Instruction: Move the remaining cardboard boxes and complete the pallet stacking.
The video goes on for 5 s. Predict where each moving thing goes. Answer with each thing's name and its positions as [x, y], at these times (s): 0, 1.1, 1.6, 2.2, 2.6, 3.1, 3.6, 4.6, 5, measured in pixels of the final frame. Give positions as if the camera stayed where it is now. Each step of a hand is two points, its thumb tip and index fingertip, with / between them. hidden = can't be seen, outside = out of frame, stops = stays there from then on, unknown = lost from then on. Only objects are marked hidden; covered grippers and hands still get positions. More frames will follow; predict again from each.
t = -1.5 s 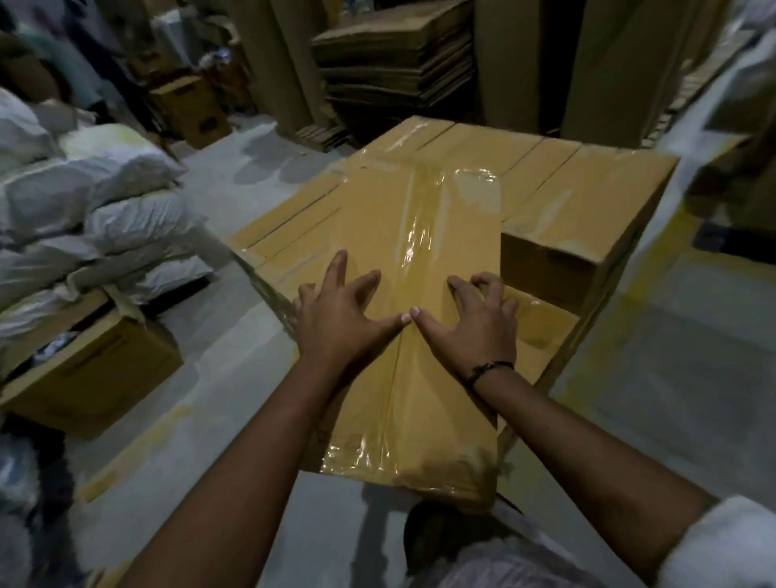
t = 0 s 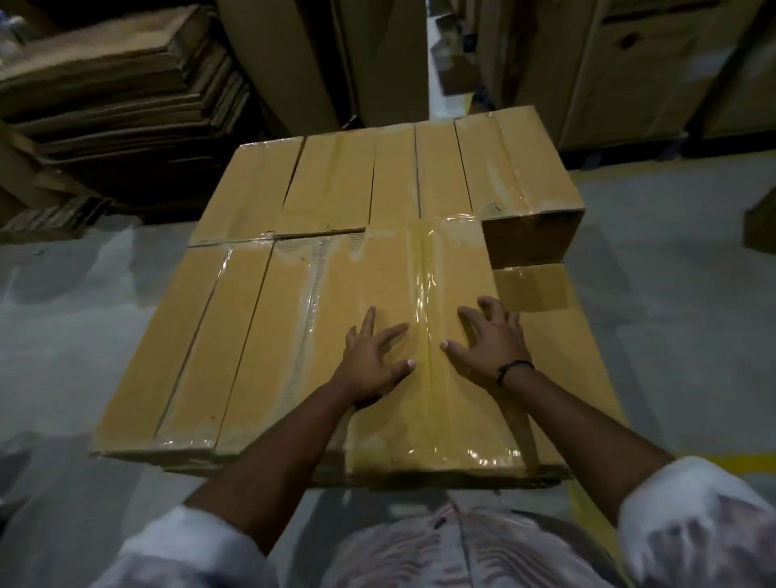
taped brown cardboard box: [428, 333] [432, 334] [430, 324] [432, 323] [432, 323] [432, 327] [434, 314] [434, 314] hidden
left hand: [416, 363]/[404, 325] [386, 483]/[374, 384] [382, 462]/[368, 378] [381, 462]/[369, 381] [380, 463]/[369, 383] [377, 452]/[366, 388] [395, 414]/[375, 393] outside outside
right hand: [443, 346]/[461, 312] [457, 482]/[448, 398] [452, 460]/[445, 386] [460, 392]/[506, 360] [446, 417]/[467, 371] [419, 430]/[424, 392] [440, 424]/[450, 385] outside outside

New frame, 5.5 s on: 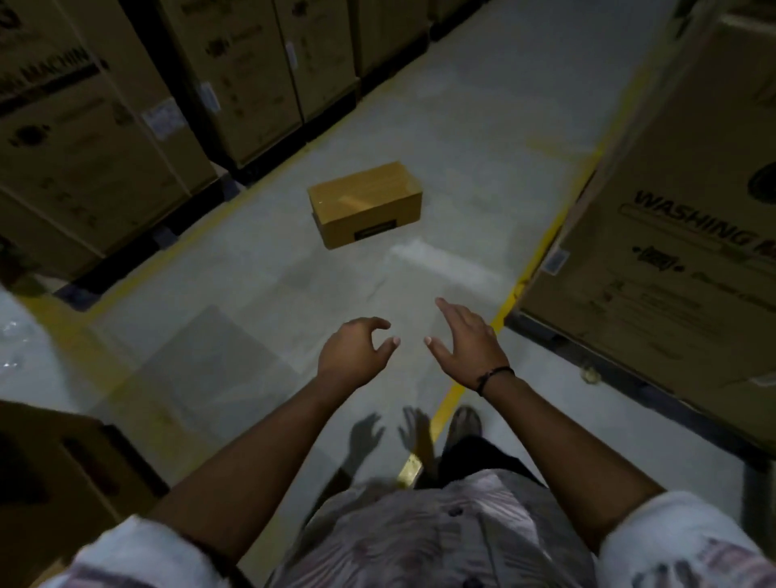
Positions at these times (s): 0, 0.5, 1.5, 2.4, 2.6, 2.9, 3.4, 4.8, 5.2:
taped brown cardboard box: [365, 204] [365, 204] [365, 204] [361, 204] [363, 202] [377, 188] [314, 209] outside outside
left hand: [399, 336]/[388, 324] [417, 187]/[403, 189] [361, 111]/[356, 122] [369, 187]/[360, 205] [369, 184]/[361, 201] [369, 169]/[365, 192] [322, 184]/[310, 206] outside outside
right hand: [430, 335]/[442, 297] [438, 182]/[438, 159] [374, 98]/[366, 89] [366, 183]/[347, 177] [366, 179]/[345, 174] [363, 171]/[343, 177] [323, 177]/[297, 175] outside outside

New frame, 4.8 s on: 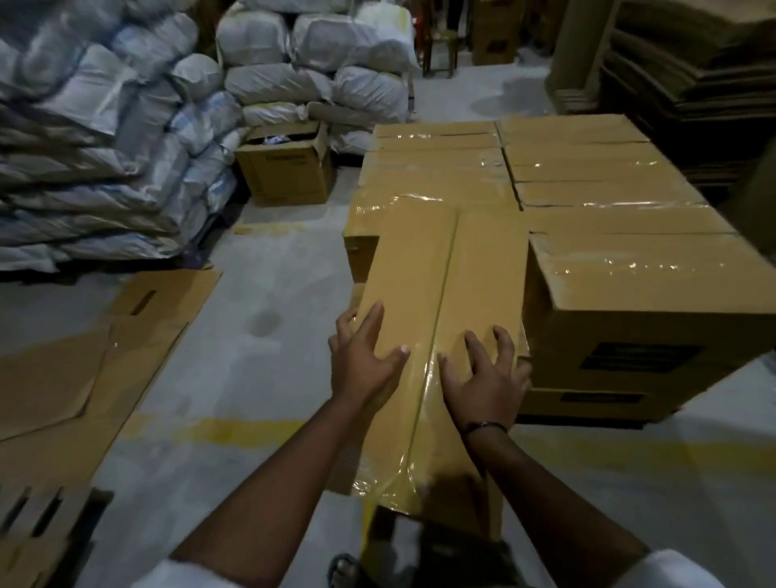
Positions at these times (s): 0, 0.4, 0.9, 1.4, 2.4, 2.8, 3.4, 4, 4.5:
taped brown cardboard box: [436, 346] [402, 272] [391, 235] [371, 236] [373, 226] [394, 239] [390, 233] [378, 220] [383, 221]
left hand: [406, 345]/[378, 303] [390, 269]/[399, 228] [388, 221]/[407, 194] [375, 227]/[404, 211] [382, 218]/[408, 203] [384, 238]/[418, 232] [346, 251]/[384, 247] [326, 247]/[370, 241] [336, 245]/[378, 237]
right hand: [444, 360]/[465, 338] [415, 300]/[444, 293] [389, 268]/[420, 270] [366, 259]/[392, 265] [378, 249]/[401, 258] [384, 264]/[413, 273] [362, 263]/[394, 276] [316, 265]/[358, 267] [330, 267]/[368, 268]

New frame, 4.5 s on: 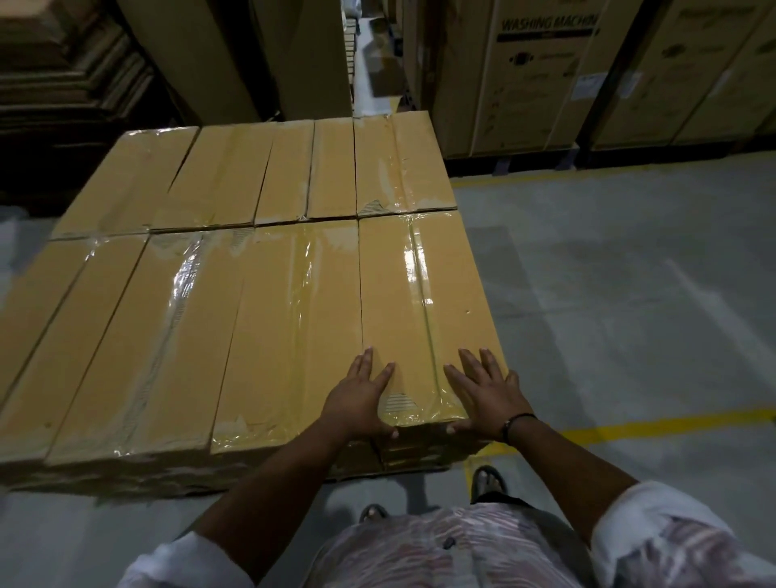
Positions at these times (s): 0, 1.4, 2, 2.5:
taped brown cardboard box: [426, 313] [421, 314] [421, 321] [430, 334]
left hand: [396, 434]/[390, 356] [363, 435]/[386, 372] [367, 441]/[381, 380] [353, 521]/[344, 448]
right hand: [447, 430]/[449, 362] [398, 430]/[394, 378] [403, 436]/[402, 387] [406, 489]/[411, 430]

